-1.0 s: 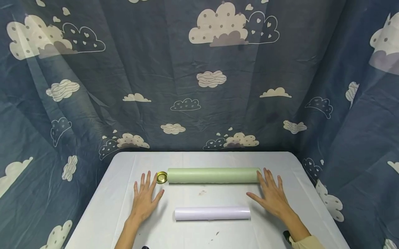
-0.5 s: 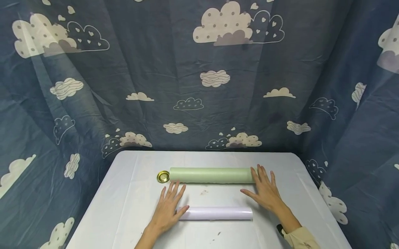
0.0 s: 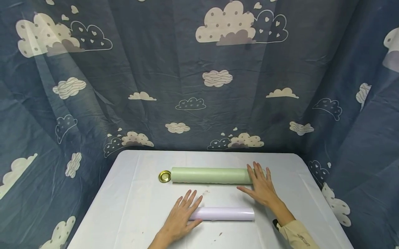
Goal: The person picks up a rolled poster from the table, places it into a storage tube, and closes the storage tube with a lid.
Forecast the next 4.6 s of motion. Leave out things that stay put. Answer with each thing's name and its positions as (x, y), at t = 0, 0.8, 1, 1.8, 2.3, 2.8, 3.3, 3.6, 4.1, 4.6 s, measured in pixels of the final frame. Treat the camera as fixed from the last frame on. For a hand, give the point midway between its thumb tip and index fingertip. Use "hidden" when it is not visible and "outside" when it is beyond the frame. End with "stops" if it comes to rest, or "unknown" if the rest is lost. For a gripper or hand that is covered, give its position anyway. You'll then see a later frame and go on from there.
light green storage tube: (218, 176) (218, 176) (218, 175) (219, 177) (225, 178) (239, 179) (251, 181) (255, 181) (253, 183) (251, 184)
rolled white poster: (216, 214) (217, 214) (217, 214) (213, 213) (200, 206) (188, 198) (172, 191) (169, 185) (171, 180) (173, 181)
left hand: (207, 206) (210, 214) (206, 212) (204, 211) (193, 207) (181, 201) (167, 193) (161, 189) (161, 183) (163, 181)
right hand: (249, 175) (239, 172) (238, 174) (238, 178) (245, 180) (258, 182) (270, 185) (274, 185) (273, 188) (271, 188)

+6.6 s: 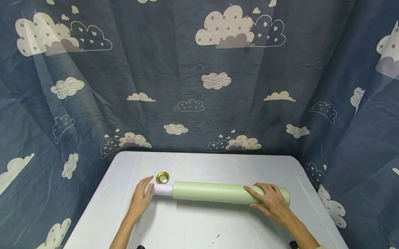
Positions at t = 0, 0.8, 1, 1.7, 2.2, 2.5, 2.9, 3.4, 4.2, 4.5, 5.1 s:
light green storage tube: (231, 193) (230, 193) (229, 194) (226, 195) (222, 197) (228, 197) (230, 197) (231, 198) (234, 195) (231, 194) (226, 194)
round gold lid: (163, 178) (163, 178) (163, 178) (163, 178) (163, 178) (163, 178) (163, 178) (164, 177) (161, 179) (165, 183) (167, 187)
left hand: (160, 180) (161, 183) (165, 185) (176, 189) (169, 191) (162, 185) (166, 180) (170, 176) (169, 178) (172, 183) (174, 186)
right hand: (252, 195) (253, 196) (251, 196) (248, 196) (244, 198) (250, 199) (252, 200) (253, 200) (255, 198) (253, 197) (248, 197)

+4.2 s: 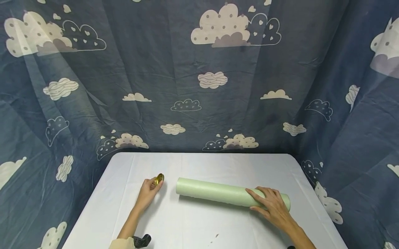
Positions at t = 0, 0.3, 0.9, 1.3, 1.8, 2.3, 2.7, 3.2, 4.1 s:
light green storage tube: (232, 194) (229, 193) (224, 193) (222, 195) (220, 196) (218, 198) (217, 200) (212, 201) (205, 199)
round gold lid: (158, 180) (163, 184) (165, 188) (166, 187) (164, 188) hidden hidden hidden hidden
left hand: (166, 179) (169, 184) (172, 187) (173, 186) (170, 184) (169, 190) (168, 193) (179, 200) (179, 199)
right hand: (253, 197) (251, 196) (246, 196) (245, 197) (243, 197) (240, 197) (238, 199) (235, 200) (236, 194)

